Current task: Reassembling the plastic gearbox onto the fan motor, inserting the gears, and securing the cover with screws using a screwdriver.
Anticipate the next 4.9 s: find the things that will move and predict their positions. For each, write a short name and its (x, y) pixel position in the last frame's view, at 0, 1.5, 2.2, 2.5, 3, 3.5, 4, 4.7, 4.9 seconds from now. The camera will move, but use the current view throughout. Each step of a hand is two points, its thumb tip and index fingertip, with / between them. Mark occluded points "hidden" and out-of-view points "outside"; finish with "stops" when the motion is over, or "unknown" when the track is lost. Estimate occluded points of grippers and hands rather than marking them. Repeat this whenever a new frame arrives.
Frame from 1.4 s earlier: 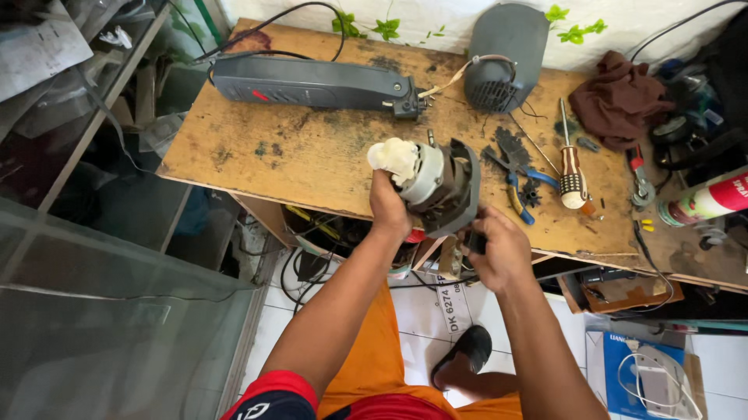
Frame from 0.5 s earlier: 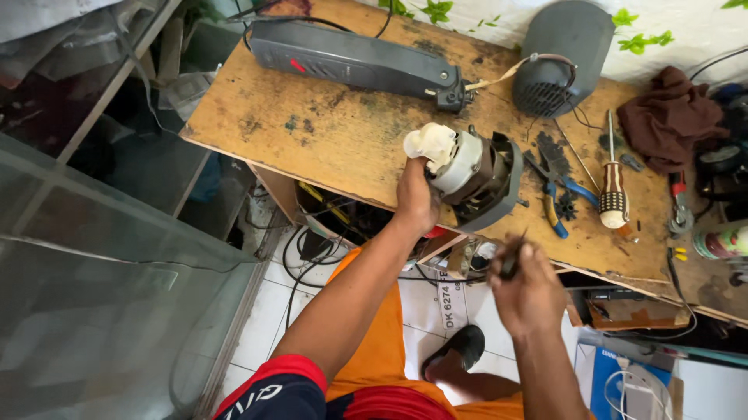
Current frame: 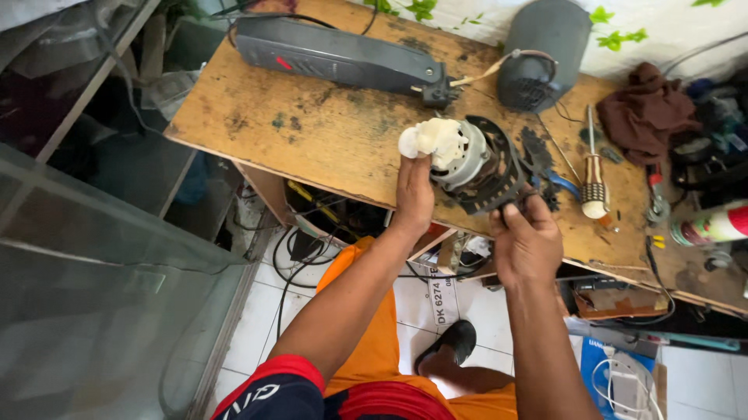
fan motor with white plastic gearbox: (463, 160) (505, 146) (512, 148) (509, 147) (503, 145) (500, 148) (510, 150) stops
small black capacitor with wires: hidden (544, 195) (574, 192) (571, 187) (536, 175) (551, 174) (556, 179) stops
left hand: (426, 162)/(428, 143) (502, 149)/(482, 119) (508, 163)/(479, 137) (504, 164)/(475, 138) (499, 165)/(468, 141) (498, 168)/(467, 143) (514, 177)/(476, 145) (517, 180)/(476, 145) (520, 185)/(478, 147)
right hand: (505, 213)/(522, 196) (533, 198)/(545, 187) (583, 203)/(597, 196) (580, 201)/(589, 191) (533, 190)/(553, 172) (546, 181)/(554, 168) (559, 184)/(572, 173) (558, 185)/(557, 170) (568, 193)/(559, 175)

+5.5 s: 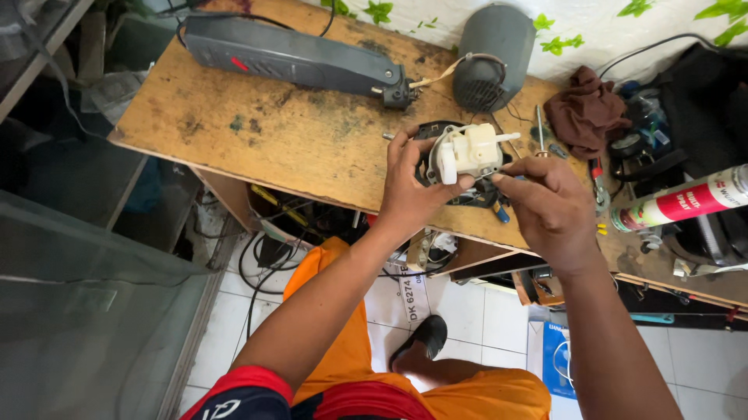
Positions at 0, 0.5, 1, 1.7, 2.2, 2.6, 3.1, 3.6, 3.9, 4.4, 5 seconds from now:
fan motor with white plastic gearbox: (465, 160) (458, 162) (440, 164) (437, 158) (436, 165) stops
small black capacitor with wires: (494, 184) (483, 188) (494, 208) (473, 200) (463, 213) (463, 213) (463, 213) (463, 213) (463, 213) (455, 211) (451, 212)
left hand: (474, 191)/(439, 151) (464, 190)/(433, 157) (433, 193)/(404, 157) (447, 192)/(413, 157) (446, 201)/(407, 161) stops
right hand: (508, 189)/(497, 191) (497, 191)/(485, 195) (509, 219)/(515, 210) (491, 208)/(490, 207) (571, 238)/(573, 228) (561, 226)/(565, 223) (519, 242)/(518, 231) (474, 214)/(472, 217) (479, 215)/(479, 214) (470, 214)/(467, 209) (464, 215)/(462, 206)

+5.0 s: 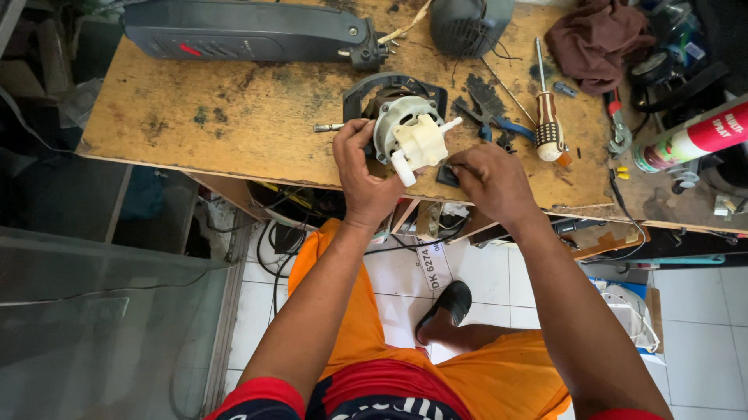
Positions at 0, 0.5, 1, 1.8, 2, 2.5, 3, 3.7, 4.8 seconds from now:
fan motor with white plastic gearbox: (406, 128) (405, 128) (406, 120) (397, 107) (399, 106) (397, 107) (390, 104) stops
small black capacitor with wires: (448, 175) (447, 174) (452, 169) (445, 174) (455, 160) (452, 147) (446, 160) (452, 157) (455, 155)
left hand: (425, 167)/(375, 131) (426, 169)/(375, 132) (425, 166)/(376, 125) (421, 148)/(364, 116) (420, 147)/(364, 116) (412, 143)/(361, 112) (407, 141)/(353, 112) (409, 142)/(355, 113) (412, 148)/(354, 117)
right hand: (455, 178)/(451, 169) (451, 177)/(451, 168) (465, 170)/(460, 162) (453, 179)/(450, 162) (468, 165)/(463, 150) (462, 152)/(461, 134) (459, 162)/(449, 156) (476, 152)/(470, 143) (459, 164)/(457, 150)

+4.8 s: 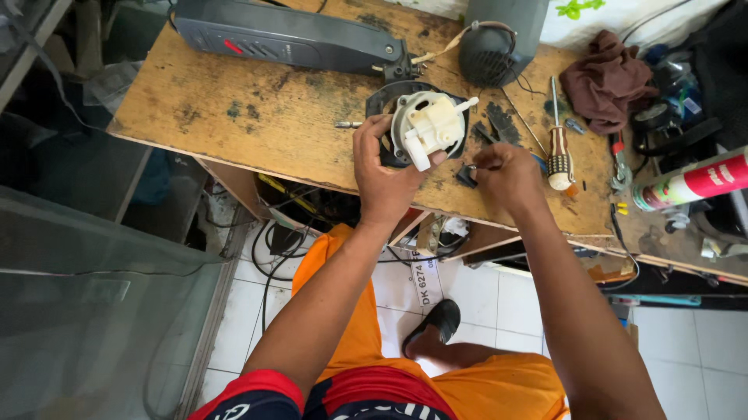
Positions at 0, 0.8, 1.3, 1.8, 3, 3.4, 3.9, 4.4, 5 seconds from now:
fan motor with white plastic gearbox: (425, 125) (422, 123) (419, 121) (430, 131) (435, 138) (436, 132) (416, 120) (414, 101) (415, 104)
small black capacitor with wires: (467, 175) (469, 176) (466, 175) (456, 173) (455, 180) (452, 173) (432, 162) (433, 135) (430, 114)
left hand: (444, 163)/(391, 128) (437, 158)/(387, 126) (429, 164)/(381, 125) (444, 173)/(398, 128) (437, 178)/(410, 122) (442, 175)/(413, 116) (440, 181)/(406, 96) (424, 153)/(401, 84) (423, 135)/(394, 78)
right hand: (475, 184)/(475, 170) (478, 179)/(477, 168) (472, 174)/(476, 167) (458, 171)/(465, 158) (462, 175)/(472, 171) (460, 165)/(470, 160) (436, 156)/(447, 150) (441, 133)/(454, 125) (435, 110)/(446, 101)

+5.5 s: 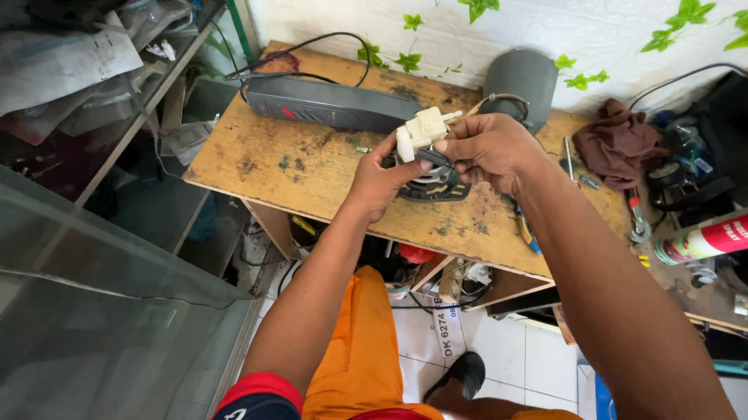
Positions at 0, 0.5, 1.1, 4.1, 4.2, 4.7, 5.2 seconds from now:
fan motor with white plastic gearbox: (428, 156) (420, 151) (421, 155) (440, 170) stops
small black capacitor with wires: (432, 157) (419, 150) (416, 160) (463, 196) stops
screwdriver with stars-and-stripes handle: (568, 160) (568, 160) (568, 160) (606, 218) (601, 217) (568, 217) (571, 218)
left hand: (433, 170)/(409, 135) (424, 167)/(400, 132) (420, 172)/(404, 150) (449, 206)/(425, 153) stops
right hand: (440, 155)/(450, 151) (441, 142)/(449, 144) (597, 218)/(600, 212) (658, 283)/(665, 194) (640, 280)/(648, 180) (620, 277)/(648, 212) (630, 277)/(657, 216)

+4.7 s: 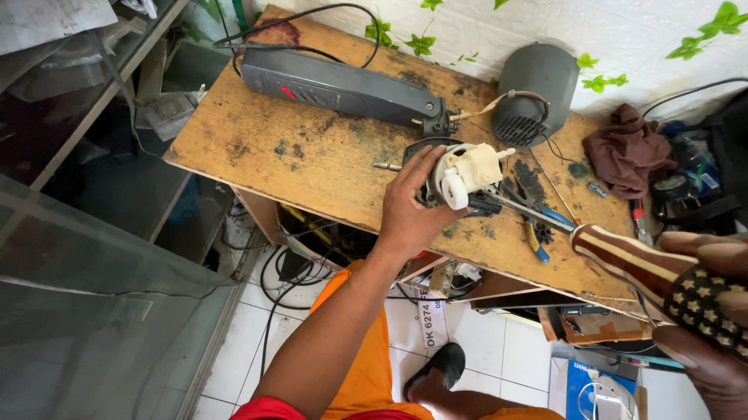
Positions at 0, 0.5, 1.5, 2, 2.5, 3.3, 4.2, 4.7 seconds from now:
fan motor with white plastic gearbox: (460, 175) (459, 175) (457, 176) (458, 169) (459, 160) (456, 162) (454, 171) (458, 171)
small black capacitor with wires: (484, 204) (483, 205) (482, 207) (472, 214) (400, 341) (400, 341) hidden hidden
screwdriver with stars-and-stripes handle: (631, 259) (631, 257) (614, 259) (589, 240) (605, 266) (604, 261) (577, 245) (577, 244)
left hand: (466, 214)/(442, 156) (466, 215)/(441, 156) (466, 215)/(442, 158) (462, 205)/(434, 156) (460, 186)/(430, 147) (454, 186)/(424, 144) (456, 188)/(434, 146) (458, 192)/(431, 146)
right hand: (667, 320)/(704, 252) (676, 320)/(712, 256) (659, 336)/(695, 303) (614, 324)/(629, 271) (643, 309)/(669, 305) (629, 285)/(646, 291) (584, 274)/(602, 265) (587, 275)/(602, 264)

